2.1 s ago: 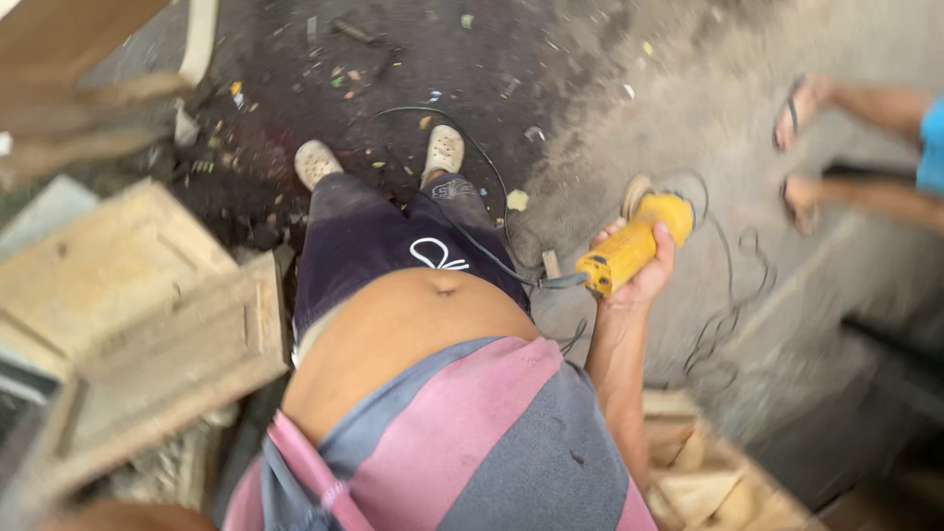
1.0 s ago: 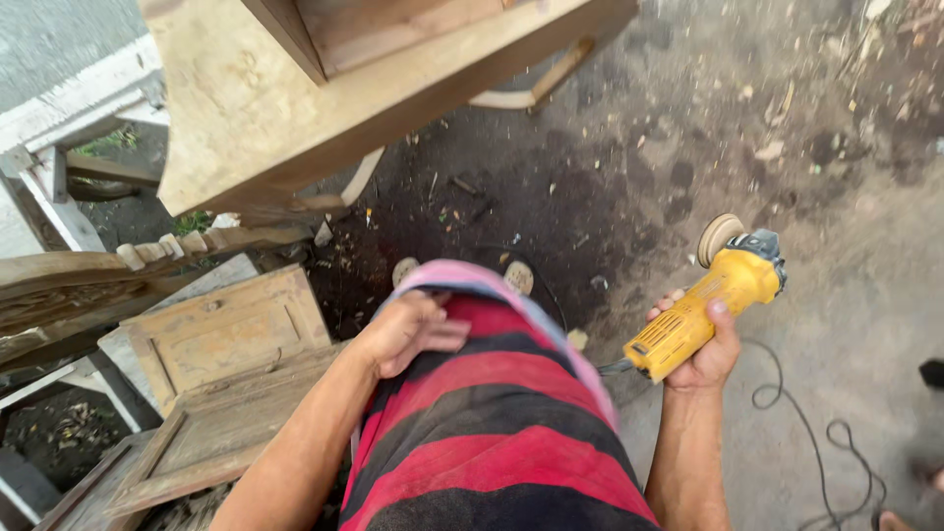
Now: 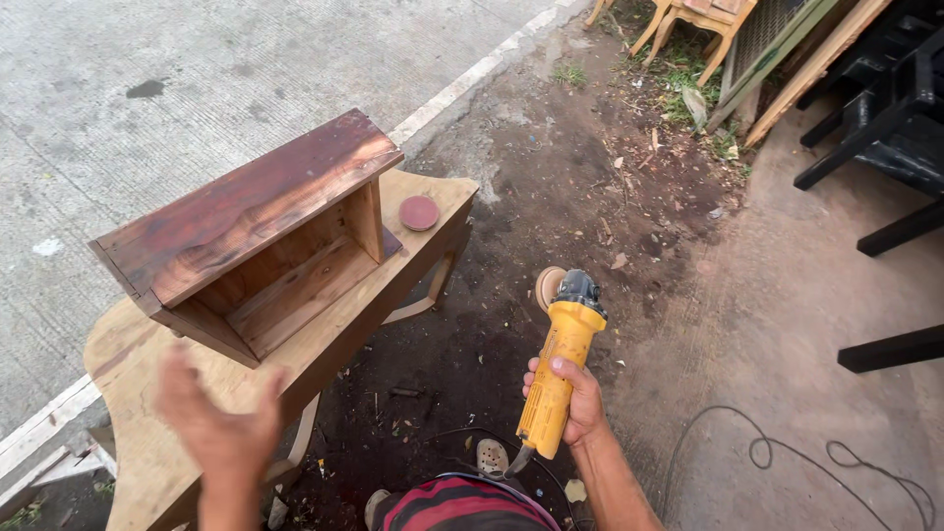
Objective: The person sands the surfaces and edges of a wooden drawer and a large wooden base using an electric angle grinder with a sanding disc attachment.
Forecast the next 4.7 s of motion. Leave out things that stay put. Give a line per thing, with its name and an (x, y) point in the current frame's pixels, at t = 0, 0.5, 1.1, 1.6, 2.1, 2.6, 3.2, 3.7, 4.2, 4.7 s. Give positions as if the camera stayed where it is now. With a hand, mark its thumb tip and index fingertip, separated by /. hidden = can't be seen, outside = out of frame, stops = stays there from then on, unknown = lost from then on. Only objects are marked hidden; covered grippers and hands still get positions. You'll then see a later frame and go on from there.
yellow angle grinder: (563, 351) (556, 371) (445, 362) (349, 396) (288, 414) (363, 345) (306, 394) (352, 349) (386, 335) (315, 375)
dark reddish wooden drawer: (258, 236) (259, 231) (293, 265) (299, 251) (298, 264) (297, 268) (310, 261) (296, 262) (304, 265) (302, 270)
left hand: (299, 369)/(188, 340) (219, 314)/(87, 257) (236, 368)/(103, 308) (235, 367)/(104, 312) (248, 379)/(107, 331) (237, 372)/(108, 329) (252, 374)/(122, 324) (242, 375)/(112, 328) (245, 371)/(118, 325) (253, 374)/(117, 332)
right hand: (554, 362)/(539, 356) (544, 386)/(533, 379) (445, 419)/(430, 384) (358, 463)/(348, 433) (300, 480)/(292, 438) (357, 399)/(357, 373) (315, 452)/(309, 415) (347, 402)/(349, 379) (380, 375)/(378, 356) (309, 433)/(312, 401)

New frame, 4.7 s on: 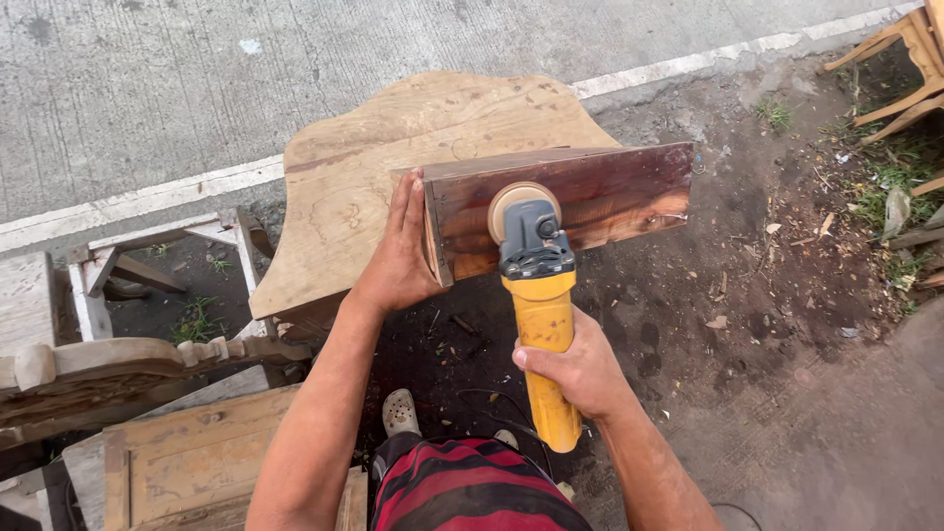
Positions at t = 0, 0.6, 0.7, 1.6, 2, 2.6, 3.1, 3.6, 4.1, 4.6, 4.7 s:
yellow angle grinder: (541, 310) (669, 288) (616, 298) (619, 271) (711, 319) (640, 324) (622, 318) (605, 310) (564, 308) (555, 312) (554, 310)
dark reddish wooden drawer: (558, 207) (562, 206) (560, 198) (558, 206) (541, 159) (523, 150) (545, 157) (546, 179) (561, 204) stops
left hand: (461, 269)/(416, 180) (458, 269)/(414, 177) (459, 271)/(414, 178) (462, 276)/(416, 182) (413, 192)/(394, 118) (393, 102)/(416, 119) (431, 152)/(416, 97) (457, 262)/(395, 137) (459, 281)/(412, 170) (463, 287)/(414, 176) (461, 289)/(409, 177)
right hand: (516, 356)/(522, 328) (633, 312)/(628, 301) (592, 333)/(587, 318) (592, 304)/(594, 288) (693, 331)/(682, 317) (619, 365)/(614, 333) (596, 361)/(595, 330) (584, 358)/(578, 328) (541, 360)/(537, 329) (533, 361)/(528, 329) (533, 363)/(528, 333)

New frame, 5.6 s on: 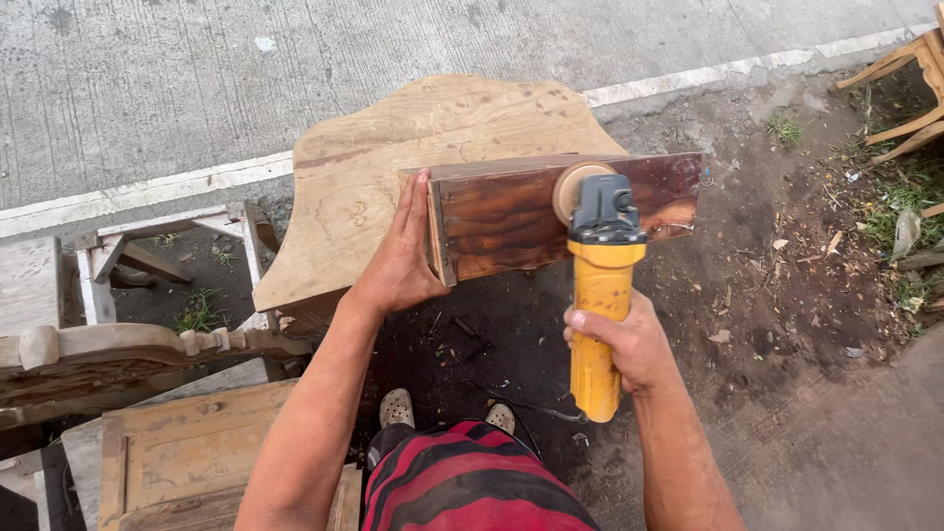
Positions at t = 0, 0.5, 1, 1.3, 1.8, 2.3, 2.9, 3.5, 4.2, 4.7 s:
yellow angle grinder: (602, 283) (521, 293) (532, 282) (587, 275) (611, 290) (527, 294) (565, 298) (625, 259) (627, 261) (729, 326)
dark reddish wooden drawer: (561, 212) (558, 208) (552, 213) (555, 216) (557, 219) (557, 218) (558, 209) (556, 210) (551, 208) (527, 184)
left hand: (460, 283)/(421, 172) (457, 279)/(415, 175) (459, 285)/(413, 178) (458, 282)/(411, 179) (458, 285)/(413, 185) (459, 283)/(418, 182) (454, 281)/(408, 174) (453, 279)/(416, 171) (447, 277)/(413, 169) (459, 266)/(435, 151)
right hand: (576, 321)/(576, 301) (508, 344)/(510, 313) (509, 329)/(514, 303) (559, 312)/(563, 294) (598, 322)/(589, 304) (507, 340)/(508, 315) (544, 350)/(540, 324) (590, 293)/(592, 276) (599, 290)/(600, 275) (718, 334)/(698, 316)

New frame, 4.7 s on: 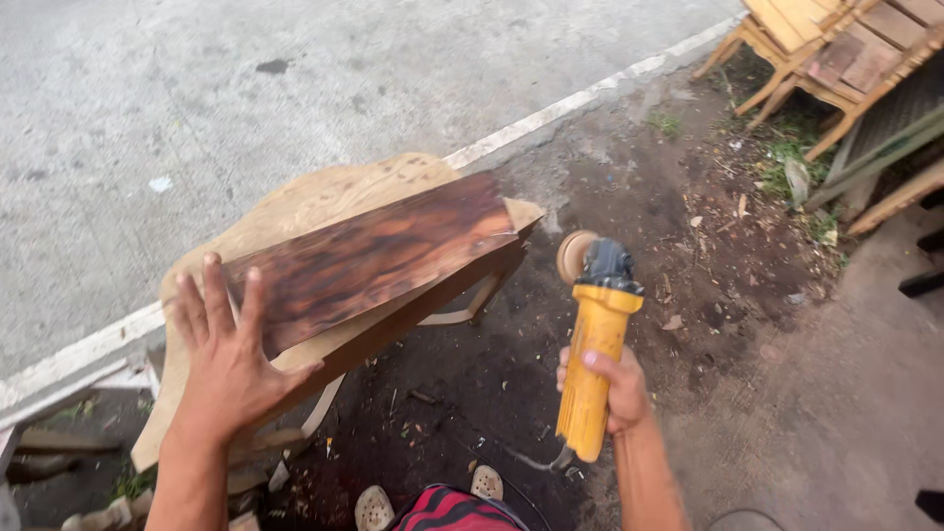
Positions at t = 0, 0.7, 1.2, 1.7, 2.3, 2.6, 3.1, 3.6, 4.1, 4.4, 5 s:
yellow angle grinder: (597, 336) (593, 376) (565, 367) (554, 372) (560, 369) (583, 354) (592, 357) (595, 382) (598, 385) (583, 365) (584, 363)
dark reddish wooden drawer: (366, 263) (385, 270) (425, 305) (434, 317) (431, 315) (429, 311) stops
left hand: (324, 362)/(253, 264) (376, 320)/(336, 250) (404, 354)/(378, 305) (403, 381)/(381, 325) (402, 382)/(384, 329) (393, 384)/(379, 330) (396, 379)/(379, 328) (390, 378)/(376, 324) (389, 371)/(375, 317) (391, 373)/(373, 313) (395, 360)/(371, 303)
right hand: (587, 349)/(573, 334) (591, 407)/(573, 382) (569, 407)/(548, 374) (553, 417)/(534, 385) (563, 405)/(546, 382) (580, 394)/(560, 375) (591, 386)/(567, 366) (592, 412)/(571, 392) (592, 415)/(574, 395) (582, 402)/(566, 381) (585, 401)/(571, 380)

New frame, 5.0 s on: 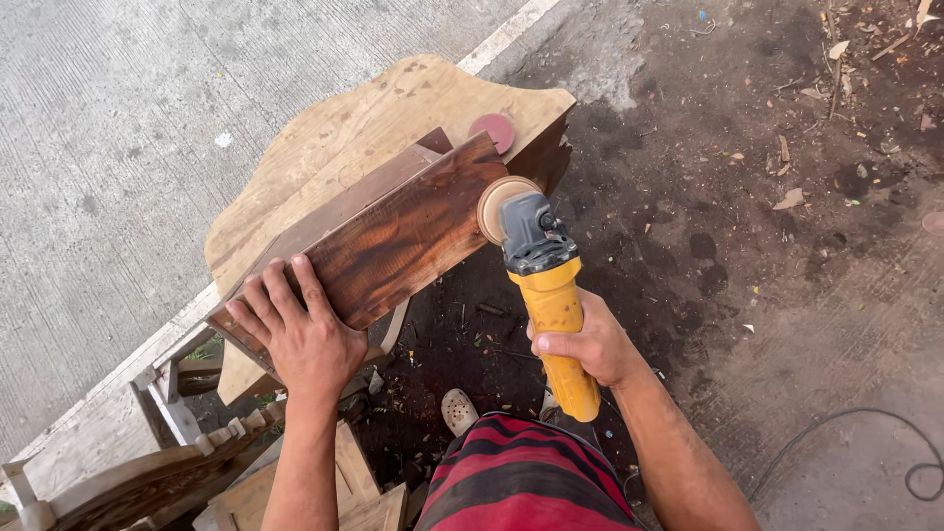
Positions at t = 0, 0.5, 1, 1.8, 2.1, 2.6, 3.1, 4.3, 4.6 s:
yellow angle grinder: (549, 298) (551, 295) (551, 281) (568, 262) (548, 266) (550, 241) (548, 262) (348, 337) (347, 337)
dark reddish wooden drawer: (372, 248) (374, 240) (362, 237) (364, 251) (365, 241) (371, 241) (365, 237) (320, 204) (306, 211)
left hand: (346, 305)/(297, 254) (358, 305)/(301, 253) (343, 294)/(288, 243) (360, 294)/(292, 248) (340, 300)/(295, 246) (331, 310)/(300, 249) (330, 305)/(298, 245) (192, 220)/(215, 217) (195, 220)/(214, 223)
right hand: (542, 343)/(536, 317) (541, 338)/(533, 310) (539, 331)/(533, 307) (549, 298)/(546, 273) (529, 311)/(528, 286) (529, 284)/(529, 259) (528, 310)/(529, 287) (346, 391)/(352, 354) (338, 391)/(350, 357)

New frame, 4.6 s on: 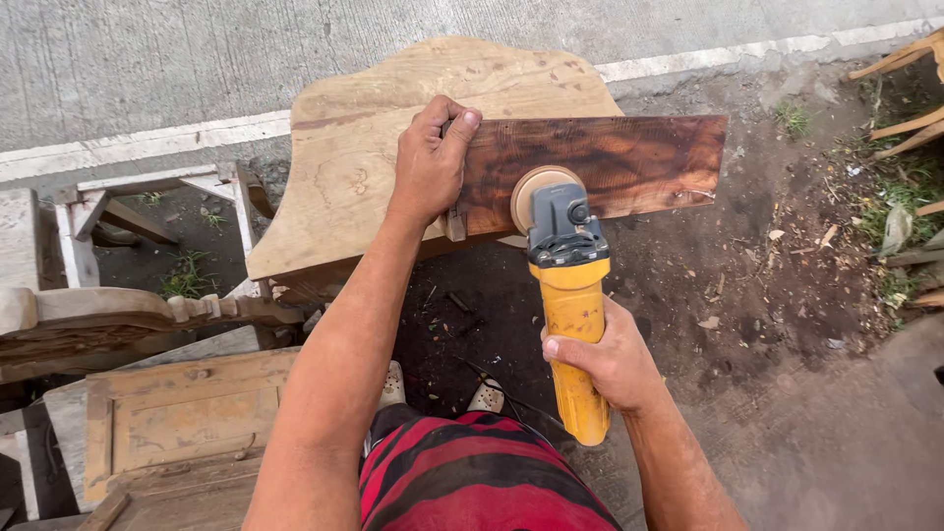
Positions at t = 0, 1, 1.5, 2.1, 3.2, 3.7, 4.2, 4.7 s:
yellow angle grinder: (571, 301) (585, 324) (620, 307) (560, 313) (612, 327) (585, 314) (678, 297) (572, 317)
dark reddish wooden drawer: (584, 171) (597, 175) (604, 172) (592, 178) (599, 178) (595, 181) (609, 180) (600, 174)
left hand: (470, 117)/(466, 127) (477, 121)/(482, 129) (488, 118)/(491, 128) (487, 124)/(498, 130) (491, 127)/(502, 134) (490, 125)/(499, 132) (496, 125)/(504, 134) (487, 114)/(495, 124)
right hand: (547, 348)/(550, 319) (573, 368)/(566, 334) (593, 340)/(598, 319) (544, 365)/(548, 328) (596, 365)/(598, 335) (562, 356)/(568, 323) (641, 328)/(649, 309) (556, 367)/(559, 332)

